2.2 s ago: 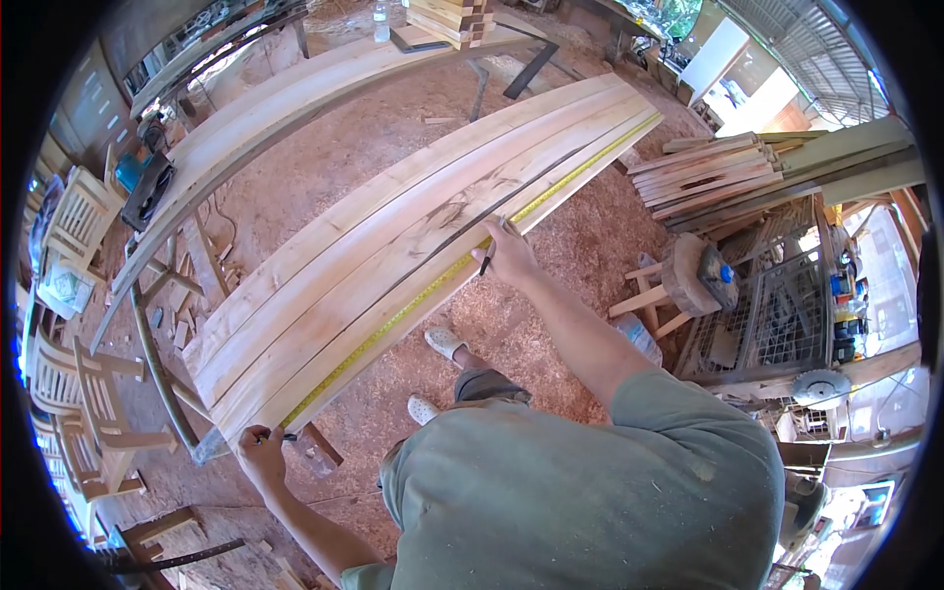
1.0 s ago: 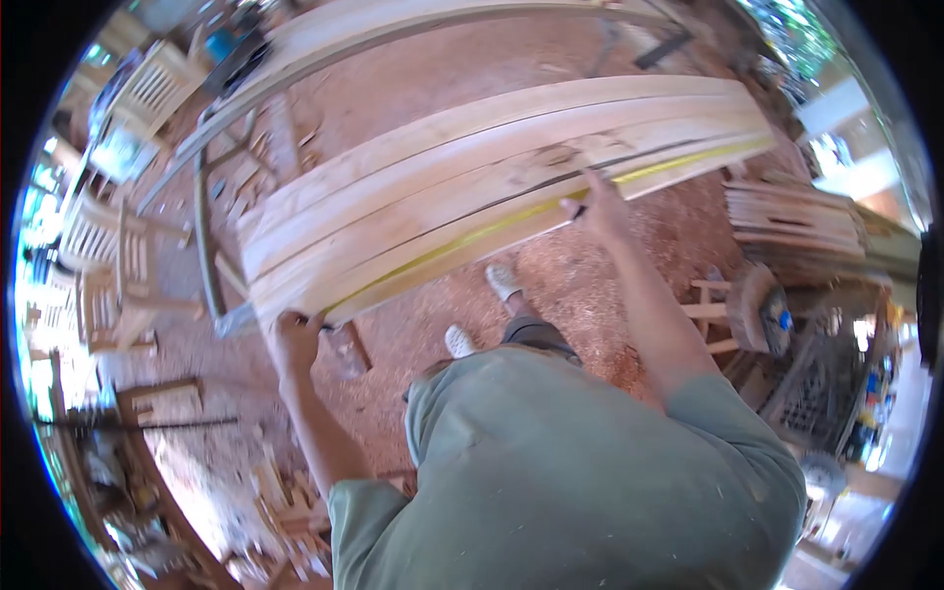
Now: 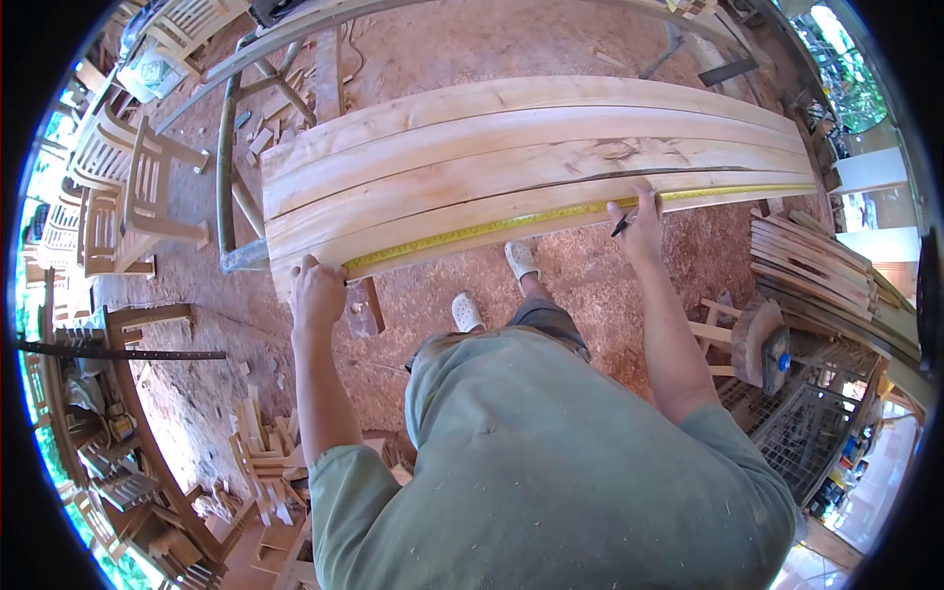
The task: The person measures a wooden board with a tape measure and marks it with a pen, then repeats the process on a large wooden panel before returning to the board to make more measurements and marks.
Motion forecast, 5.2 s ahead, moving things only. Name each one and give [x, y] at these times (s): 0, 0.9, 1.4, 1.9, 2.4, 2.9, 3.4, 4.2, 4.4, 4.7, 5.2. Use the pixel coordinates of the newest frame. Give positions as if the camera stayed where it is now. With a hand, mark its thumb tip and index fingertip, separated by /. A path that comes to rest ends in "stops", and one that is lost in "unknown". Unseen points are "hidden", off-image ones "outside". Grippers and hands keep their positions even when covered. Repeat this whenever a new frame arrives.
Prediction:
black and silver pen: [622, 224] [624, 224] [624, 224] [632, 224] [643, 229] [567, 247] [560, 246] [586, 244] [598, 241] [599, 241] [611, 238]
right hand: [612, 205]/[635, 185] [614, 205]/[638, 187] [613, 206]/[636, 188] [624, 200]/[641, 187] [615, 188]/[606, 180] [539, 239]/[539, 236] [529, 237]/[533, 234] [552, 233]/[558, 231] [561, 231]/[568, 230] [565, 229]/[571, 229] [576, 224]/[586, 226]

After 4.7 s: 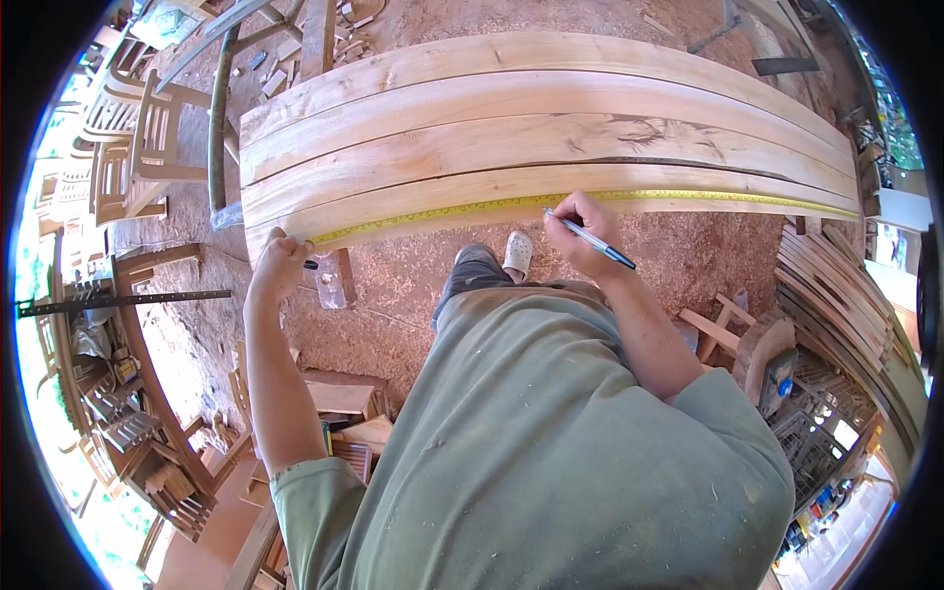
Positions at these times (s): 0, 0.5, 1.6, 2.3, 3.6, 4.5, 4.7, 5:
black and silver pen: [592, 240] [607, 239] [626, 227] stops
right hand: [552, 220]/[561, 220] [568, 215]/[579, 219] [585, 209]/[593, 212] stops

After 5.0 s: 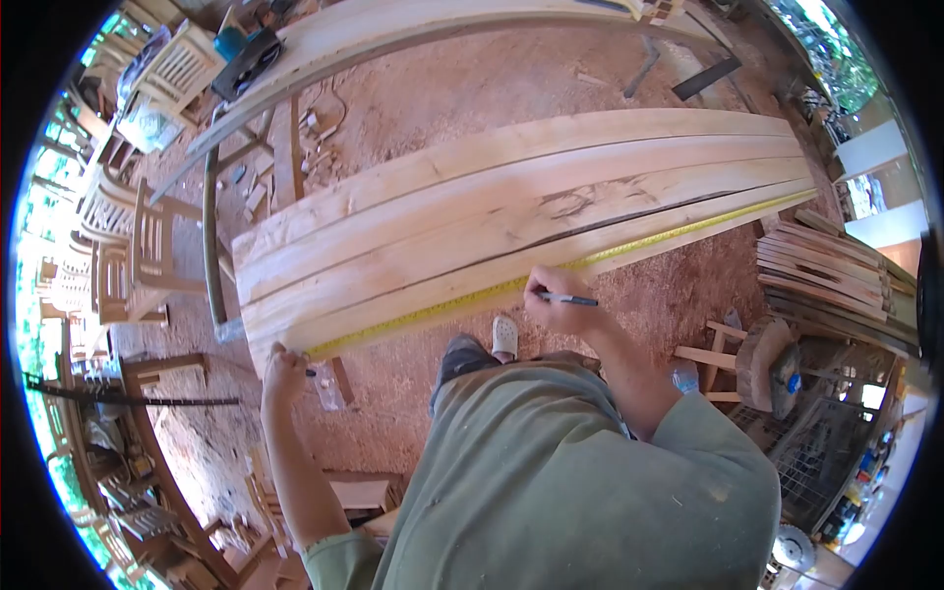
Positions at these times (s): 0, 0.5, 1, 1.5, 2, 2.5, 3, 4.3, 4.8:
black and silver pen: [566, 298] [568, 299] [577, 294] [578, 286] [591, 282] [480, 316] [457, 336] [438, 349] [476, 309]
right hand: [530, 296]/[535, 291] [529, 296]/[535, 294] [534, 288]/[539, 289] [537, 273]/[537, 278] [559, 252]/[544, 251] [446, 315]/[451, 312] [426, 331]/[430, 327] [409, 336]/[414, 332] [428, 304]/[423, 302]

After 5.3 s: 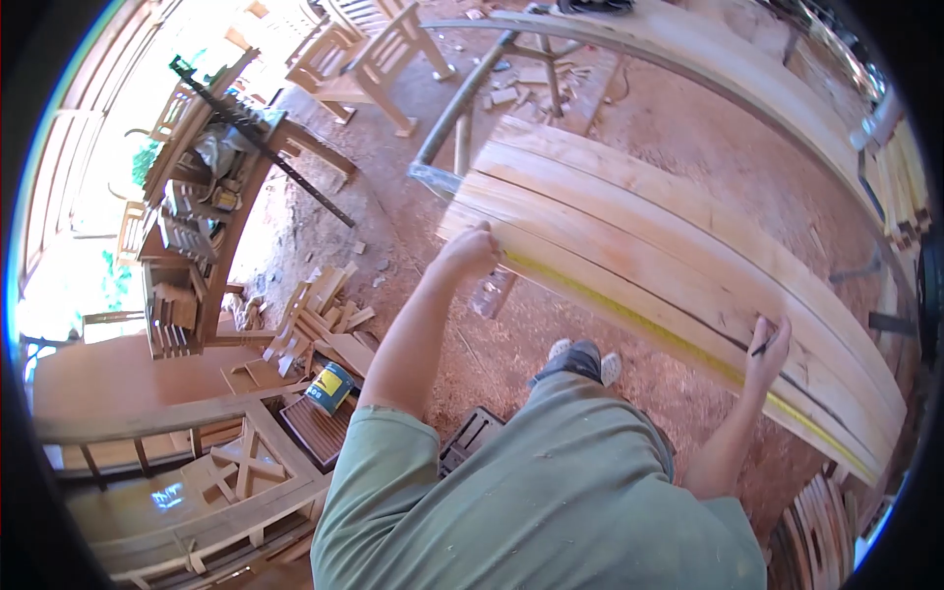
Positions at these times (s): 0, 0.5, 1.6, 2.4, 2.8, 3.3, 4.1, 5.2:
yellow tape measure: [494, 255] [500, 255] [502, 256] [501, 256] [501, 254] [499, 253] [498, 253] [551, 353]
black and silver pen: [763, 347] [750, 346] [749, 348] [705, 421] [684, 449] [701, 461] [683, 449] [716, 476]
left hand: [496, 255]/[492, 256] [499, 253]/[495, 253] [505, 255]/[500, 255] [493, 260]/[503, 261] [503, 254]/[492, 258] [503, 253]/[491, 255] [500, 253]/[490, 255] [581, 358]/[561, 354]
right hand: [763, 320]/[780, 313] [756, 324]/[771, 316] [758, 329]/[770, 322] [751, 434]/[752, 429] [700, 442]/[693, 441] [707, 441]/[698, 440] [687, 431]/[674, 433] [727, 447]/[719, 428]

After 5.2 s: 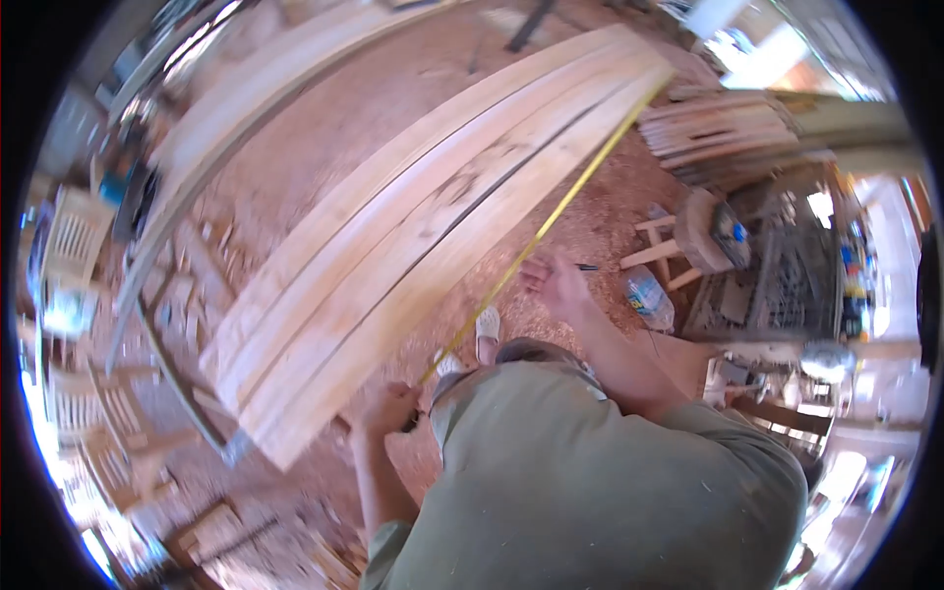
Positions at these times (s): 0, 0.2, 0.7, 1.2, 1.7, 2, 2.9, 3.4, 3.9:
yellow tape measure: [409, 413] [468, 363] [564, 256] [653, 203] [680, 145] [697, 119] [730, 111] [725, 63] [737, 65]
black and silver pen: [583, 267] [592, 251] [649, 203] [693, 197] [712, 153] hidden hidden hidden hidden
left hand: [419, 389]/[413, 402] [476, 341]/[465, 354] [568, 242]/[555, 254] [659, 194]/[647, 202] [692, 143]/[683, 148] [701, 111]/[697, 115] [683, 26]/[683, 28] [720, 31]/[721, 33] [762, 61]/[762, 62]
right hand: [557, 251]/[536, 257] [572, 234]/[559, 237] [635, 191]/[630, 195] [683, 179]/[677, 180] [706, 141]/[699, 143] [705, 111]/[696, 111] [720, 113]/[716, 118] [714, 77]/[712, 78] [731, 75]/[728, 76]

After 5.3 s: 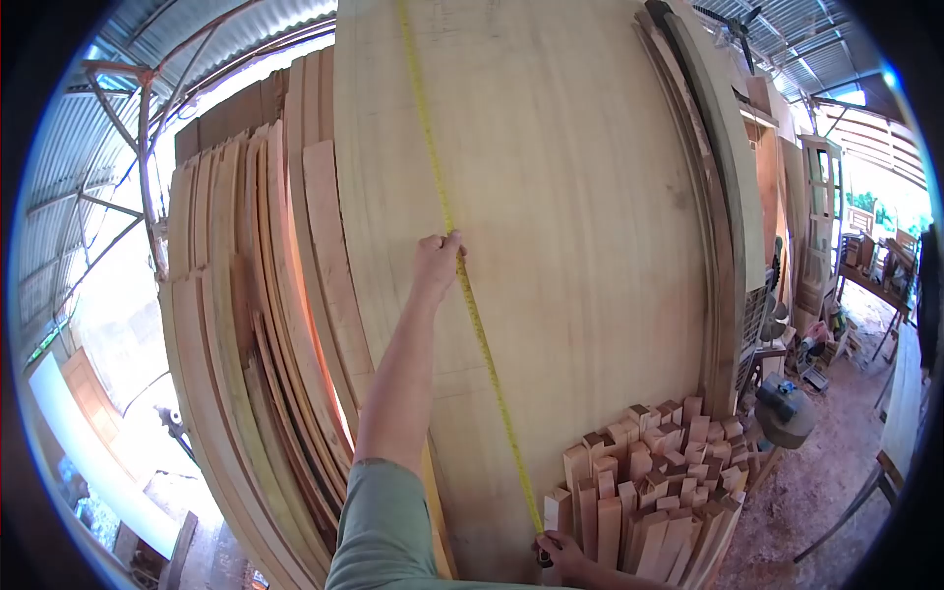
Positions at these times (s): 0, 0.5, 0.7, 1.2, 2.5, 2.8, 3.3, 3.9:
yellow tape measure: [544, 553] [538, 560] [538, 561] [542, 563] [542, 560] [535, 551] [520, 551] [520, 554]
left hand: [458, 234]/[460, 254] [446, 241]/[431, 251] [448, 243]/[433, 251] [448, 241]/[434, 249] [447, 235]/[433, 250] [442, 229]/[434, 252] [434, 232]/[430, 255] [441, 242]/[435, 265]
right hand: [539, 539]/[533, 546] [530, 547]/[527, 557] [530, 548]/[525, 558] [533, 549]/[527, 556] [531, 546]/[525, 555] [526, 536]/[521, 546] [508, 535]/[503, 543] [508, 538]/[504, 546]

